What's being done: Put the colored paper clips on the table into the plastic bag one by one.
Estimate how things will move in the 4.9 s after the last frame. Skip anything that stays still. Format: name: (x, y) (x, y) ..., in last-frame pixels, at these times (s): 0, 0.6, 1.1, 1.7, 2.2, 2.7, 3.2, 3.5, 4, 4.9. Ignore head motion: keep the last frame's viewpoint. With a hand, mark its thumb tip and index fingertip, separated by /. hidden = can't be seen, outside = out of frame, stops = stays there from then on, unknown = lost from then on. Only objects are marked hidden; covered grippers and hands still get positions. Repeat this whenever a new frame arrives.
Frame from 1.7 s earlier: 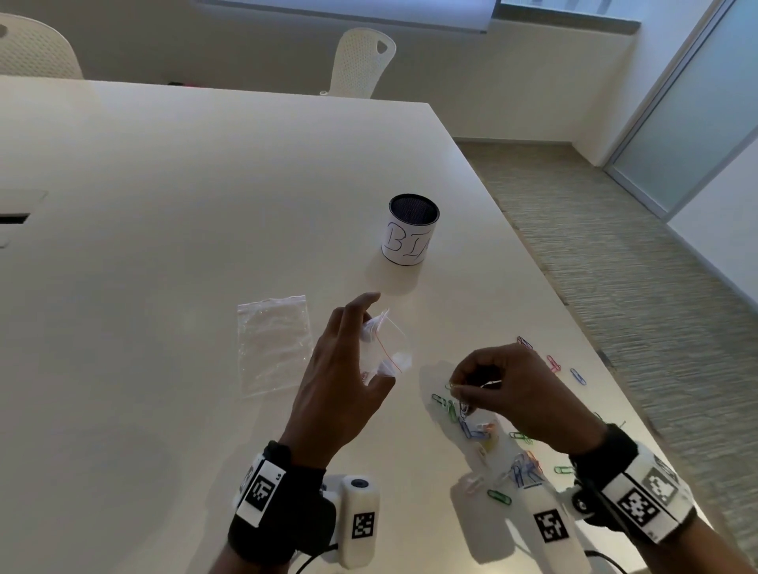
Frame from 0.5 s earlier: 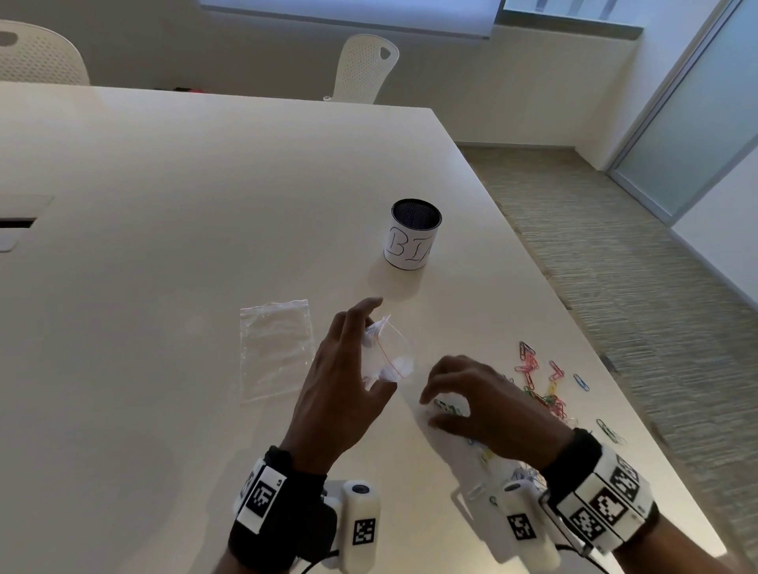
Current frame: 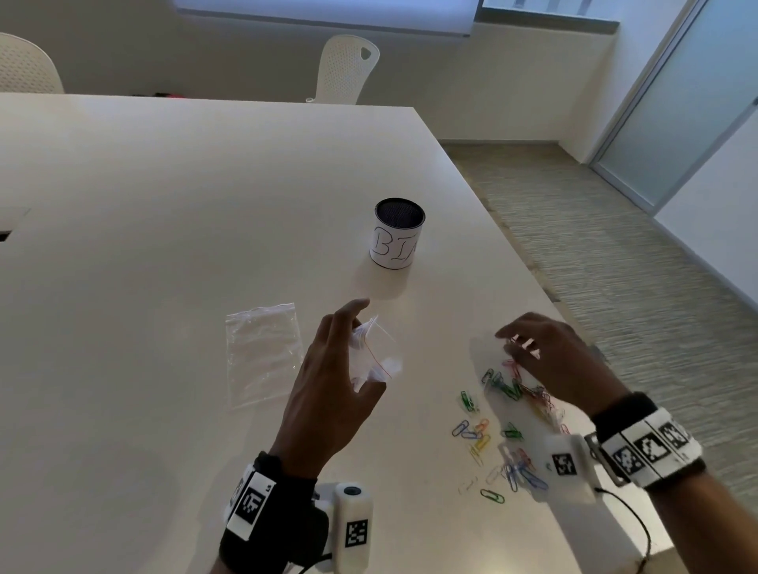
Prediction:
bunch of colored paper clips: (507, 420) (493, 416) (469, 418) (483, 418) (506, 434) (506, 434) (506, 434) (506, 434) (506, 434) (478, 410)
left hand: (381, 376)/(366, 306) (383, 381)/(372, 308) (384, 380)/(372, 308) (384, 378)/(370, 306) (387, 382)/(370, 307) (389, 381)/(368, 308) (387, 386)/(378, 311) (387, 387)/(381, 312) (384, 384)/(377, 311) (382, 384)/(373, 309)
right hand: (509, 349)/(498, 339) (474, 412)/(474, 360) (451, 403)/(449, 388) (465, 382)/(462, 377) (391, 333)/(386, 324) (410, 331)/(401, 322) (589, 369)/(574, 360) (584, 387)/(559, 375) (585, 419)/(580, 418) (476, 454)/(500, 407)

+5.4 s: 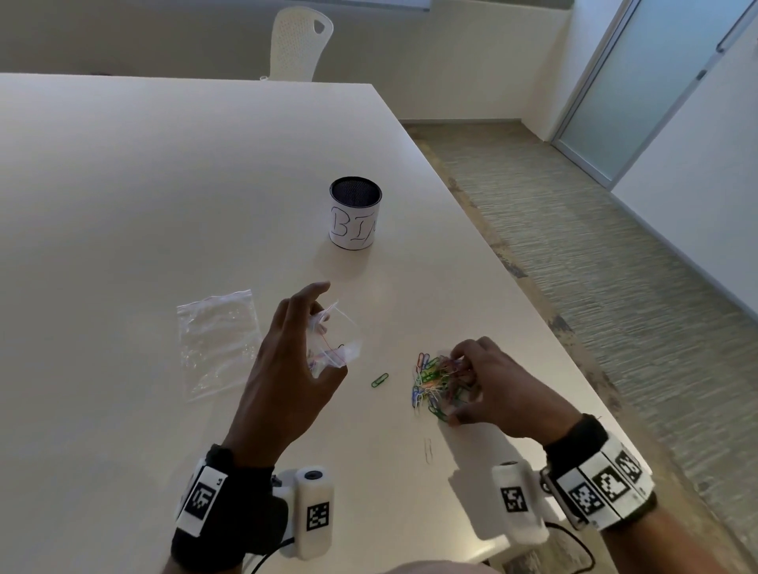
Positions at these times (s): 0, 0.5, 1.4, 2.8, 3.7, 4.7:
bunch of colored paper clips: (436, 382) (422, 383) (415, 381) (411, 379) (418, 370) (427, 381)
right hand: (445, 424)/(449, 360) (412, 428)/(433, 365) (423, 363)/(416, 361) (381, 328)/(375, 323) (411, 397)/(407, 340) (424, 354)/(420, 347)

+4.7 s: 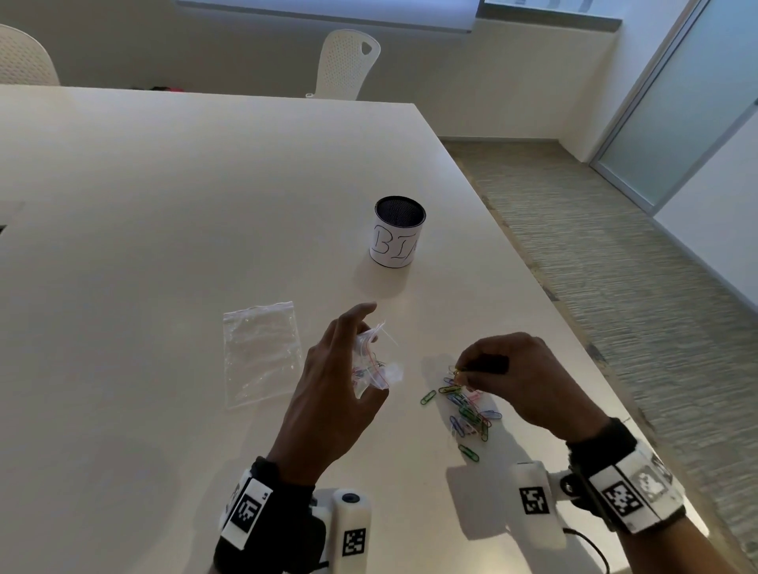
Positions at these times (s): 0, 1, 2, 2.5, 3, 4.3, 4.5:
bunch of colored paper clips: (468, 411) (465, 420) (451, 397) (445, 396) (448, 388) (455, 398) (452, 397)
right hand: (464, 381)/(460, 374) (401, 344)/(389, 331) (451, 420)/(459, 386) (450, 402)/(448, 401) (450, 365)/(445, 356) (451, 438)/(466, 374) (435, 427)/(449, 374)

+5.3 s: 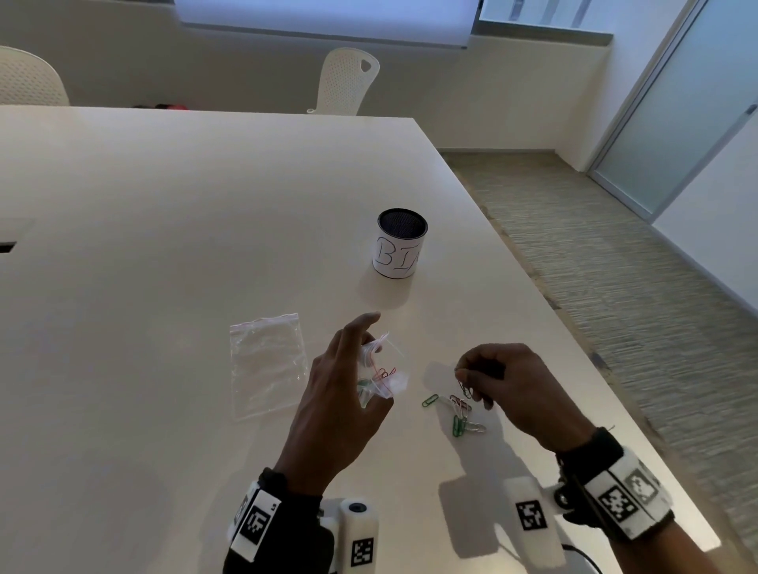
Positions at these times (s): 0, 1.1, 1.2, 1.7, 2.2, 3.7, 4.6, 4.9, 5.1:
bunch of colored paper clips: (463, 413) (459, 412) (459, 412) (448, 402) (452, 401) hidden (377, 380) stops
green paper clip: (430, 400) (430, 400) (430, 400) (430, 400) (430, 400) (415, 403) (395, 356) hidden hidden
right hand: (461, 373)/(461, 377) (452, 425)/(449, 369) (457, 445)/(452, 388) (444, 404)/(448, 404) (446, 369)/(451, 371) (423, 395)/(423, 398) (408, 359)/(401, 355) (424, 395)/(423, 365) (429, 446)/(415, 415)

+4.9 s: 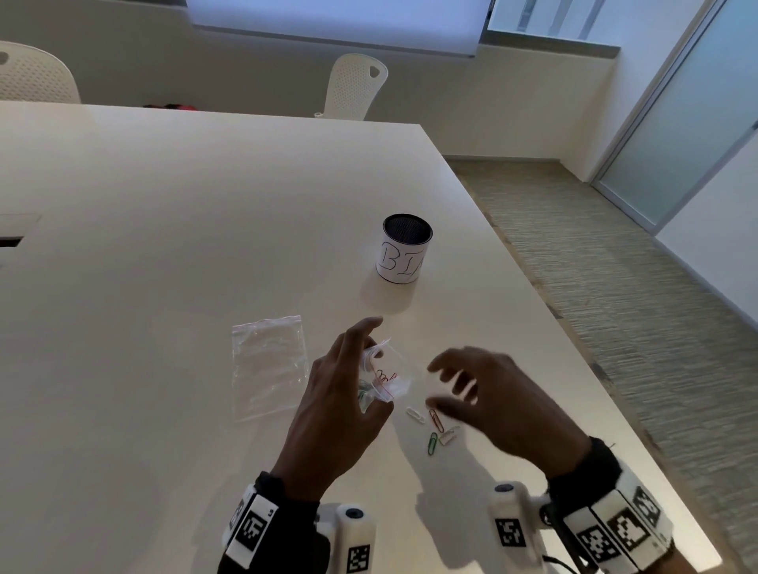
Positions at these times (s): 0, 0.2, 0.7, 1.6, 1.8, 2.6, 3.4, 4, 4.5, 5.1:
red paper clip: (436, 419) (436, 419) (436, 419) (436, 419) (436, 419) (430, 422) (426, 387) (420, 350) hidden hidden
green paper clip: (432, 444) (432, 444) (420, 423) (402, 360) (406, 357) hidden hidden hidden hidden hidden
right hand: (426, 402)/(425, 372) (429, 453)/(416, 422) (429, 425)/(428, 422) (411, 367)/(400, 358) (418, 361)/(413, 358) (426, 428)/(429, 417) (428, 420)/(423, 413) (431, 349)/(431, 343) (439, 426)/(452, 416) (441, 425)/(438, 415)

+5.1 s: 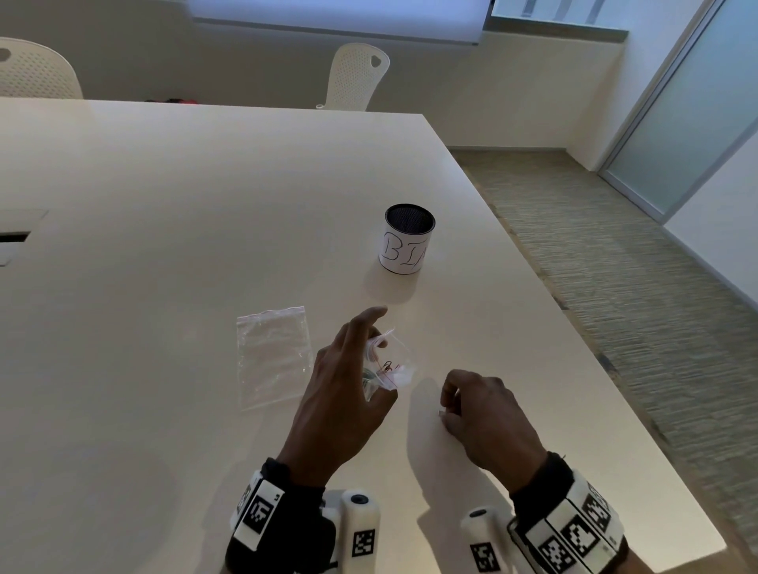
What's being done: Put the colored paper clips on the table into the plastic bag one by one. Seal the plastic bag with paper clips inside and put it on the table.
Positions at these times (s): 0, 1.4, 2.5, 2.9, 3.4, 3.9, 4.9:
clear zip bag with red seal line: (388, 362) (381, 355) (415, 399) (414, 414) (415, 414) (415, 416) (413, 402)
bunch of colored paper clips: (383, 372) (373, 370) (422, 422) (416, 431) (417, 431) (416, 431) (416, 418)
left hand: (399, 385)/(381, 313) (401, 377)/(372, 360) (370, 374)/(372, 384) (411, 372)/(404, 361) (408, 370)/(405, 362) (409, 373)/(410, 370) (388, 367)/(386, 366)
right hand: (444, 413)/(441, 403) (395, 317)/(391, 320) (445, 355)/(441, 357) (429, 371)/(430, 367) (422, 367)/(423, 366) (420, 370)/(423, 376) (439, 356)/(442, 360)

